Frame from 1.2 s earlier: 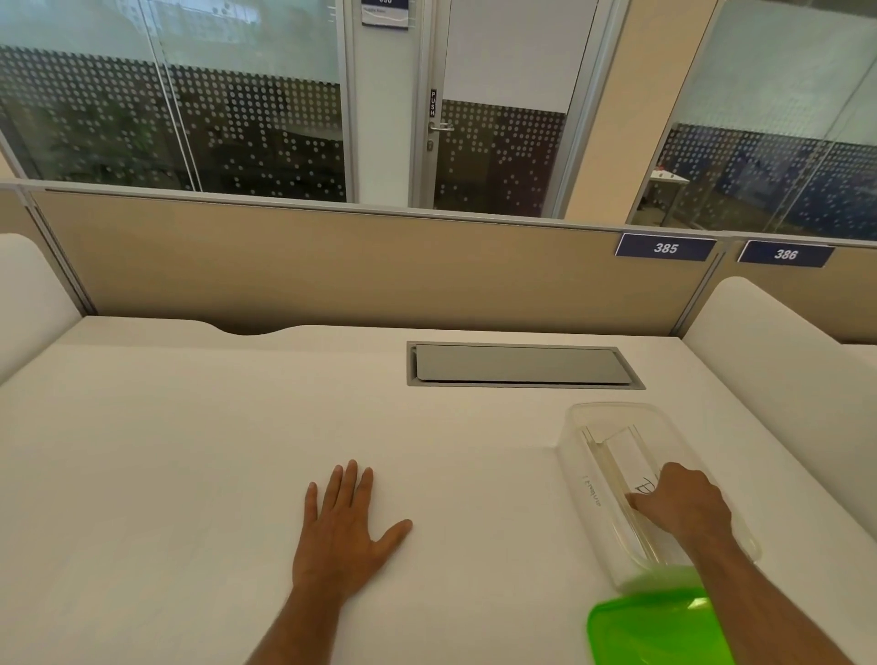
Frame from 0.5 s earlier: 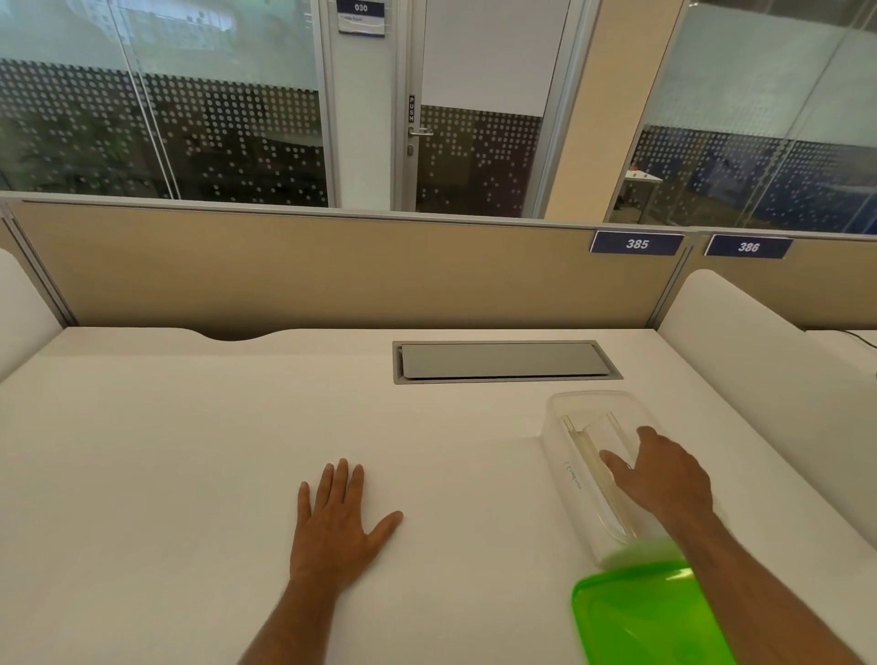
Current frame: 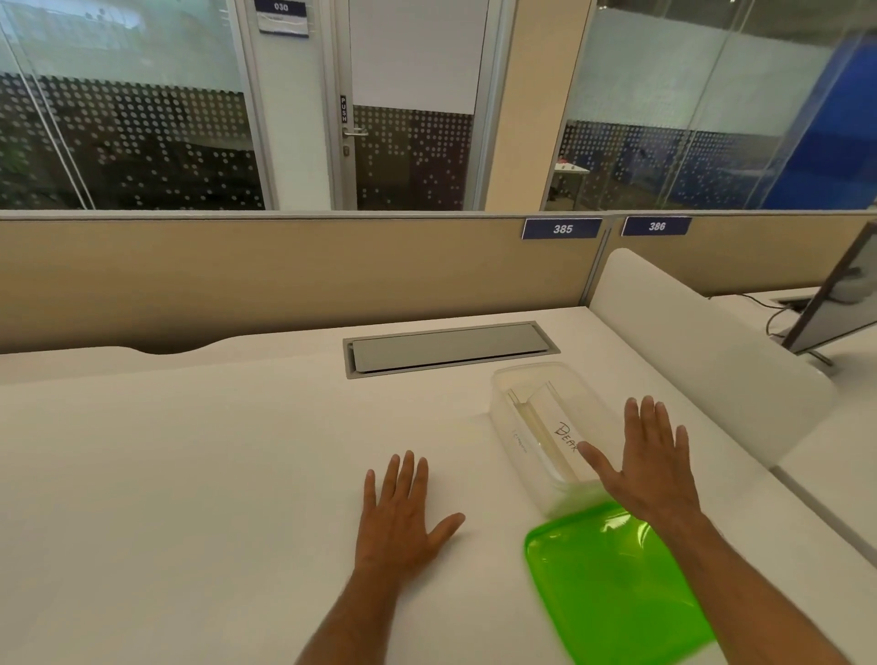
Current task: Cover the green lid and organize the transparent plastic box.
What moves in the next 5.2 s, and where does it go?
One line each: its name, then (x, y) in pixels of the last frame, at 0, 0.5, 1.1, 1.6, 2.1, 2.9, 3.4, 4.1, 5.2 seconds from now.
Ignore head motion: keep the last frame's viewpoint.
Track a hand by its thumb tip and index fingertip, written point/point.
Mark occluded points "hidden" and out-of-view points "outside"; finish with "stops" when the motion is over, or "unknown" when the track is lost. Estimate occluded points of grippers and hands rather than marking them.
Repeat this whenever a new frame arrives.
green plastic lid: (619, 583) (619, 583) (611, 595) (617, 524) (573, 403) (538, 398) (550, 426) (551, 398) (559, 445)
left hand: (458, 512)/(419, 456) (531, 525)/(498, 505) (518, 549)/(523, 545) (531, 466)/(533, 466) (487, 369)/(491, 352) (516, 401)/(490, 384) (501, 392)/(496, 397) (516, 400)/(500, 388) (510, 390)/(505, 398)
right hand: (587, 444)/(636, 403) (659, 521)/(700, 504) (696, 562)/(682, 554) (715, 504)/(718, 501) (668, 421)/(693, 416) (596, 398)/(613, 402) (620, 399)/(620, 397) (608, 395)/(601, 388) (602, 413)/(619, 425)

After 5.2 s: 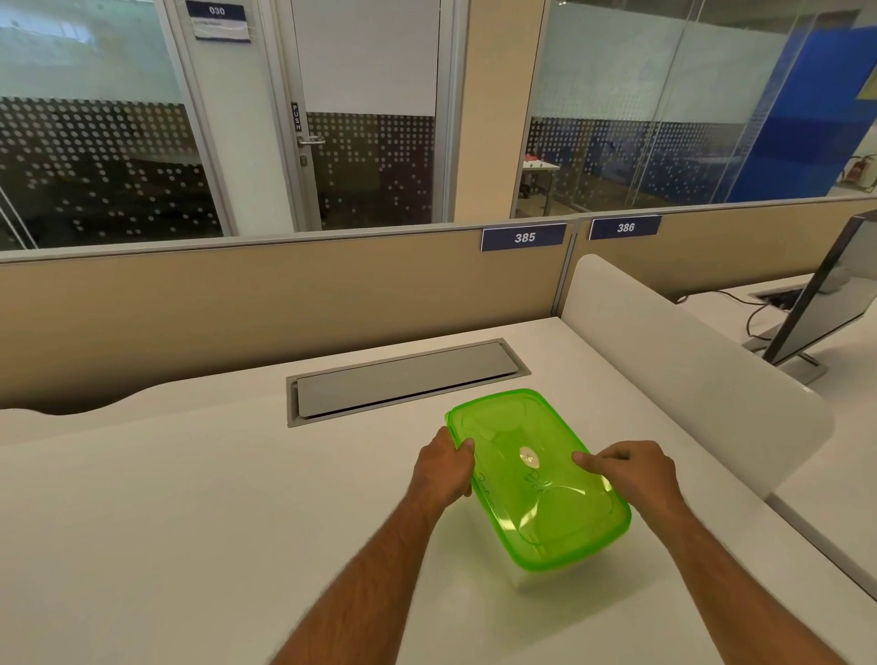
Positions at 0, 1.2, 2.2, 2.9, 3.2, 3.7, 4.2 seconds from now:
left hand: (465, 437)/(461, 445) (458, 410)/(453, 425) (458, 411)/(448, 423) (490, 454)/(459, 466) (524, 516)/(482, 515) (542, 545)/(491, 524) (544, 548)/(493, 527)
right hand: (572, 458)/(592, 470) (520, 388)/(537, 404) (524, 392)/(541, 411) (555, 447)/(571, 462) (603, 511)/(601, 510) (604, 512)/(614, 516) (605, 512)/(617, 517)

